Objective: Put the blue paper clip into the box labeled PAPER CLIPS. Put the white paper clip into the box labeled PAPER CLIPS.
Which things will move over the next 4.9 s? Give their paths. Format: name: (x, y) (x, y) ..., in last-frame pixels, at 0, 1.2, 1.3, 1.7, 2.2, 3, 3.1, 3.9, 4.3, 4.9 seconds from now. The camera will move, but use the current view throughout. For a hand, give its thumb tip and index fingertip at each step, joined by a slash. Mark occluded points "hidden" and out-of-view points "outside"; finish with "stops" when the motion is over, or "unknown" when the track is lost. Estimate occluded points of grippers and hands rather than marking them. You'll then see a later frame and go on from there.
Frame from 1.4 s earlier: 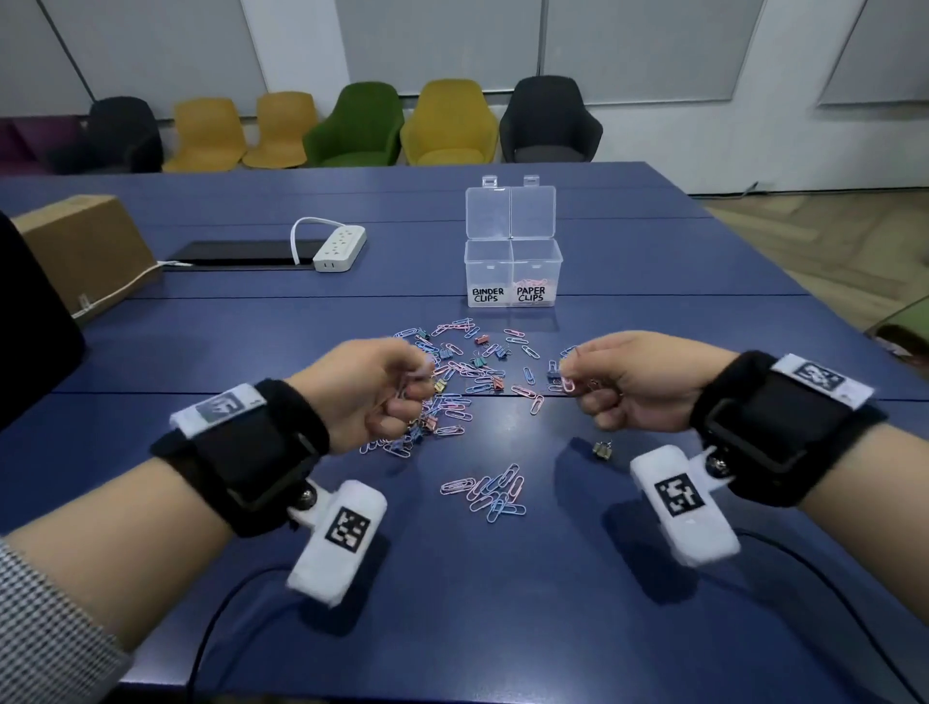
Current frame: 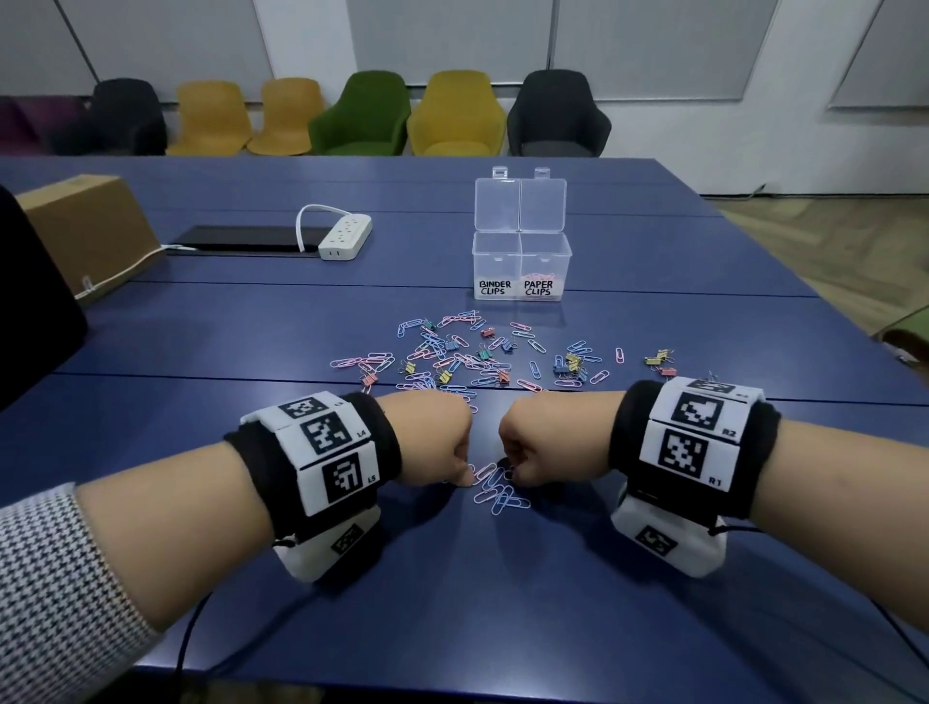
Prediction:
bunch of pink and white paper clips: hidden (421, 371) (417, 350) (472, 324) (543, 218) hidden hidden hidden hidden hidden
bunch of pink and blue paper clips: (498, 492) (498, 492) (498, 492) (498, 492) (498, 492) (498, 492) (498, 492) (477, 476) hidden hidden
left hand: (479, 469)/(452, 465) (438, 356)/(428, 357) (424, 333)/(422, 334) (503, 310)/(491, 314) (547, 156)/(561, 200) (478, 267)/(471, 279) (458, 338)/(445, 345) (381, 421)/(397, 411) stops
right hand: (512, 468)/(524, 462) (567, 385)/(585, 379) (564, 378)/(576, 369) (579, 308)/(606, 319) (588, 167)/(611, 190) (524, 211)/(524, 217) (509, 255)/(513, 259) (484, 471)/(468, 462) (495, 433)/(493, 424) (492, 418)/(484, 418)

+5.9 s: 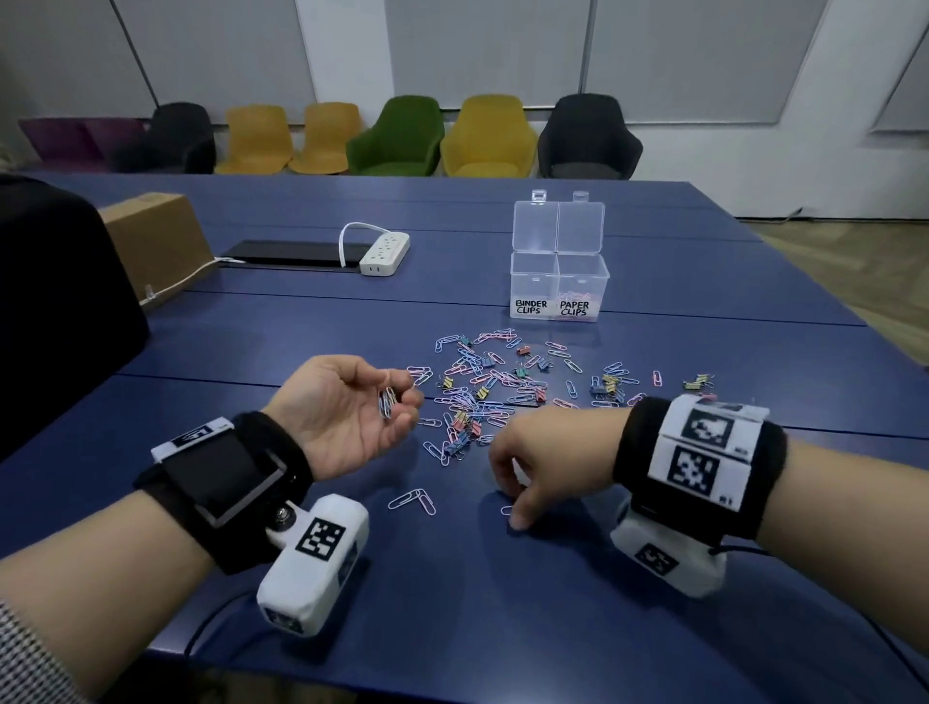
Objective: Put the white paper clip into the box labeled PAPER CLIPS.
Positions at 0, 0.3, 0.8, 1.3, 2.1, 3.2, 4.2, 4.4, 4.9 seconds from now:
bunch of blue and white paper clips: (388, 402) hidden hidden hidden (414, 422) hidden hidden hidden hidden
white paper clip: (508, 511) (507, 483) hidden hidden hidden hidden hidden hidden hidden
white paper clip: (425, 502) (425, 502) (425, 502) (425, 502) (425, 502) (466, 488) hidden hidden hidden
left hand: (391, 377)/(405, 379) (437, 461)/(409, 456) (427, 484)/(411, 469) (427, 479)/(411, 476) (434, 409)/(448, 402) (470, 492)/(460, 486) (445, 395)/(429, 393) (435, 441)/(439, 428) (449, 450)/(451, 440)
right hand: (504, 522)/(510, 497) (503, 482)/(510, 472) (482, 450)/(480, 424) (496, 445)/(509, 435) (539, 373)/(534, 375) (513, 439)/(535, 437) (534, 426)/(575, 434) (496, 443)/(554, 442) (492, 432)/(512, 432)

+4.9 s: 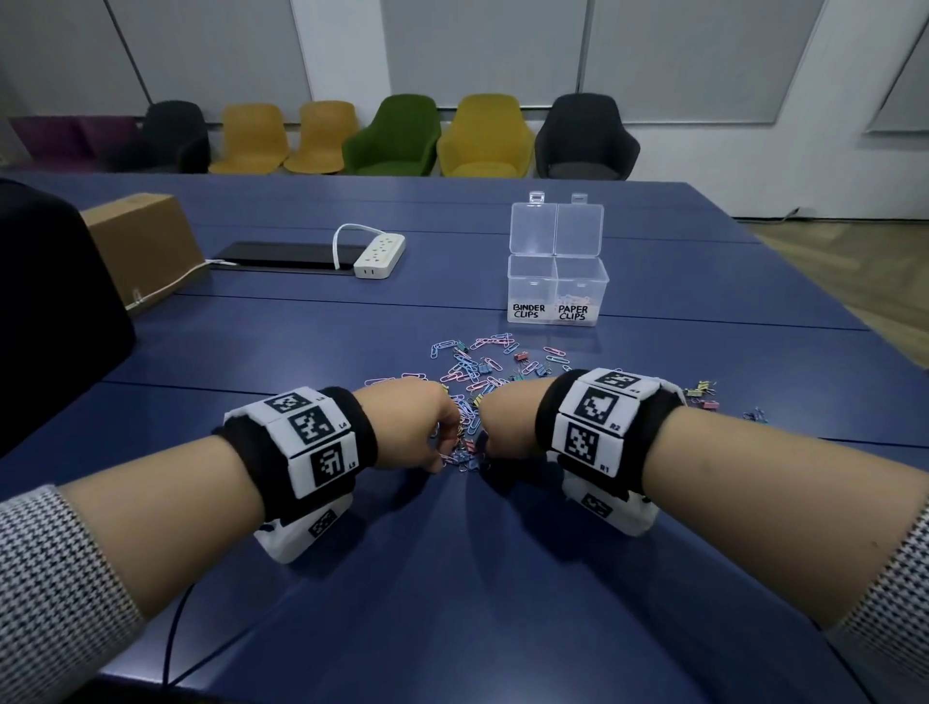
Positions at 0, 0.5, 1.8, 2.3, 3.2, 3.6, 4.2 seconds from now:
left hand: (445, 461)/(447, 450) (439, 452)/(426, 453) (376, 344)/(364, 373) (406, 426)/(357, 449) (457, 473)/(407, 466) (450, 465)/(414, 469) (443, 407)/(436, 419)
right hand: (489, 442)/(509, 441) (493, 436)/(497, 421) (490, 349)/(491, 355) (475, 515)/(511, 495) (483, 419)/(482, 404) (496, 403)/(503, 400) (519, 373)/(530, 386)

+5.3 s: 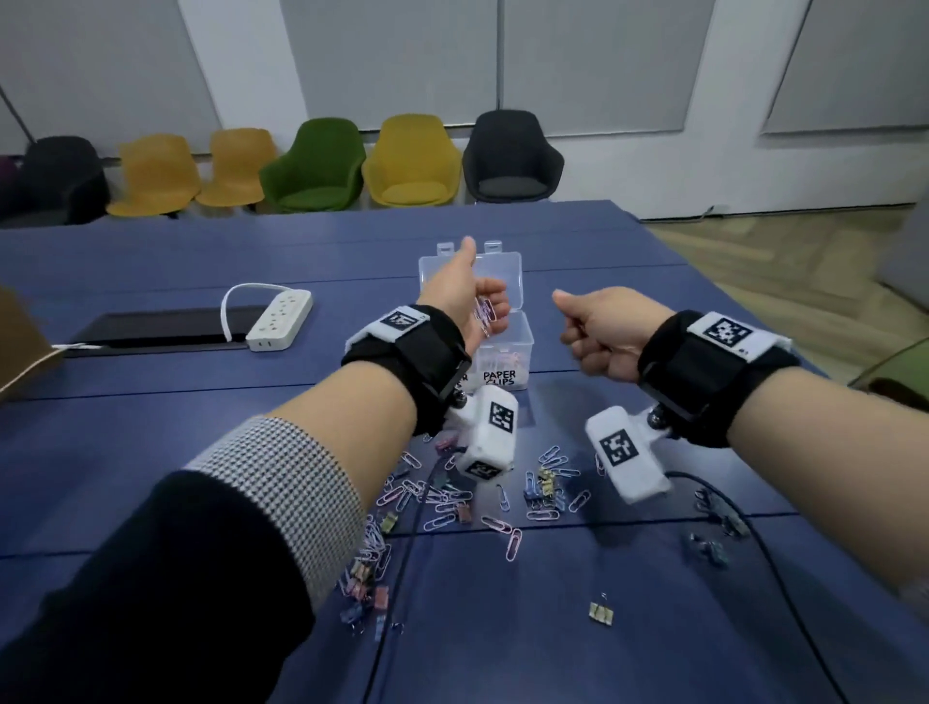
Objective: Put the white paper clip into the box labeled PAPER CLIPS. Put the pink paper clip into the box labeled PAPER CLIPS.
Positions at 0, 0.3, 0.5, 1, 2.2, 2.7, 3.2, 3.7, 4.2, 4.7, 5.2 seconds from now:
left hand: (471, 241)/(506, 289) (451, 239)/(498, 279) (434, 258)/(454, 285) (489, 413)/(484, 411) (522, 466)/(527, 450) (535, 471)/(512, 451) (445, 398)/(466, 385) (503, 538)/(488, 517) (512, 520)/(503, 505) (509, 513)/(494, 515) (510, 449)/(481, 474)
right hand: (554, 292)/(576, 317) (527, 215)/(537, 255) (478, 243)/(500, 275) (540, 298)/(548, 307) (560, 470)/(553, 458) (560, 483)/(559, 468) (643, 417)/(631, 417) (625, 506)/(587, 488) (597, 499)/(590, 506) (586, 518)/(588, 506) (568, 473)/(585, 480)

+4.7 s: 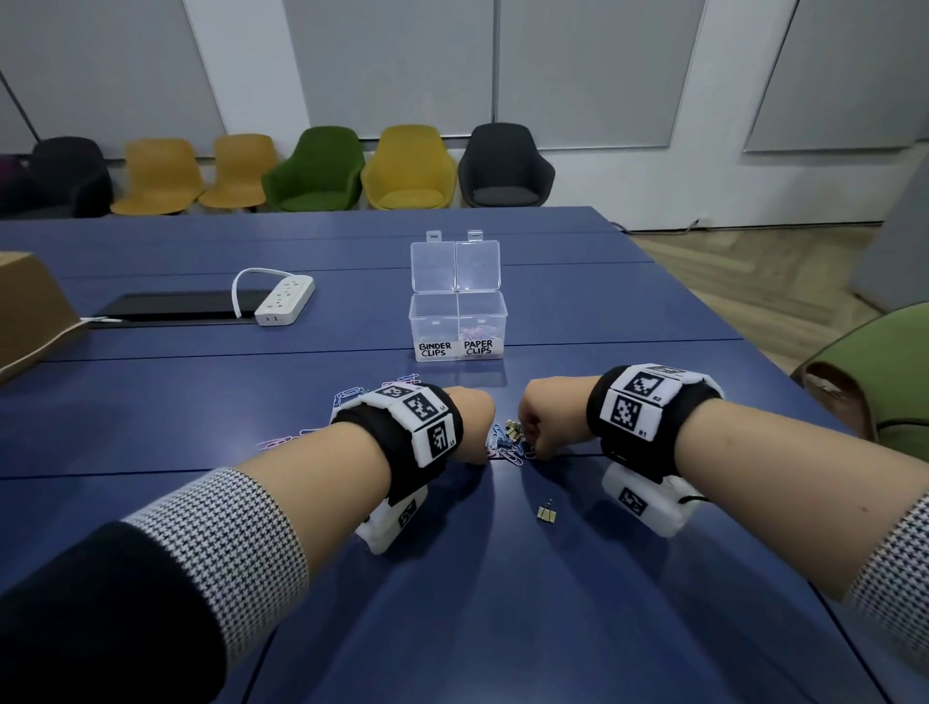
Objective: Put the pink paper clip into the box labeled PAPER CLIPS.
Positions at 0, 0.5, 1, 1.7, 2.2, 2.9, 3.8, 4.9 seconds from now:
bunch of pink, white and blue paper clips: hidden hidden (430, 390) hidden hidden hidden (236, 446) hidden
bunch of blue and pink paper clips: hidden hidden (566, 384) hidden hidden hidden hidden (462, 392)
left hand: (479, 448)/(465, 443) (479, 391)/(456, 412) (448, 362)/(453, 360) (488, 438)/(510, 417) (513, 435)/(479, 426) (471, 439)/(452, 448) (277, 412)/(249, 426) (351, 469)/(360, 452)
right hand: (542, 452)/(545, 444) (526, 411)/(540, 415) (552, 379)/(541, 366) (514, 428)/(509, 430) (533, 440)/(532, 434) (516, 488)/(519, 485) (454, 494)/(462, 493) (455, 388)/(440, 378)

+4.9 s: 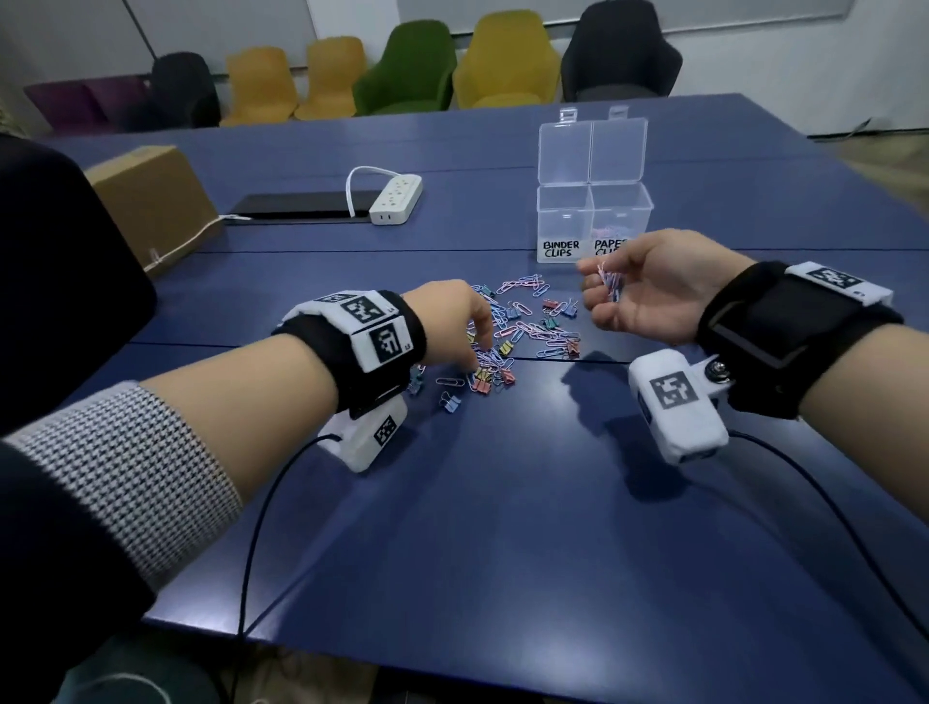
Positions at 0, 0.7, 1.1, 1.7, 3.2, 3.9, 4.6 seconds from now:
bunch of pink, white and blue paper clips: hidden hidden hidden (425, 312) hidden (524, 265) hidden
left hand: (481, 359)/(488, 344) (491, 355)/(477, 347) (488, 310)/(475, 316) (439, 281)/(436, 287) (493, 313)/(480, 319) (530, 246)/(523, 246) (601, 126)/(605, 133)
right hand: (601, 279)/(585, 267) (541, 334)/(544, 334) (552, 318)/(568, 321) (595, 266)/(576, 255) (563, 297)/(578, 310) (631, 300)/(642, 310) (705, 121)/(723, 146)

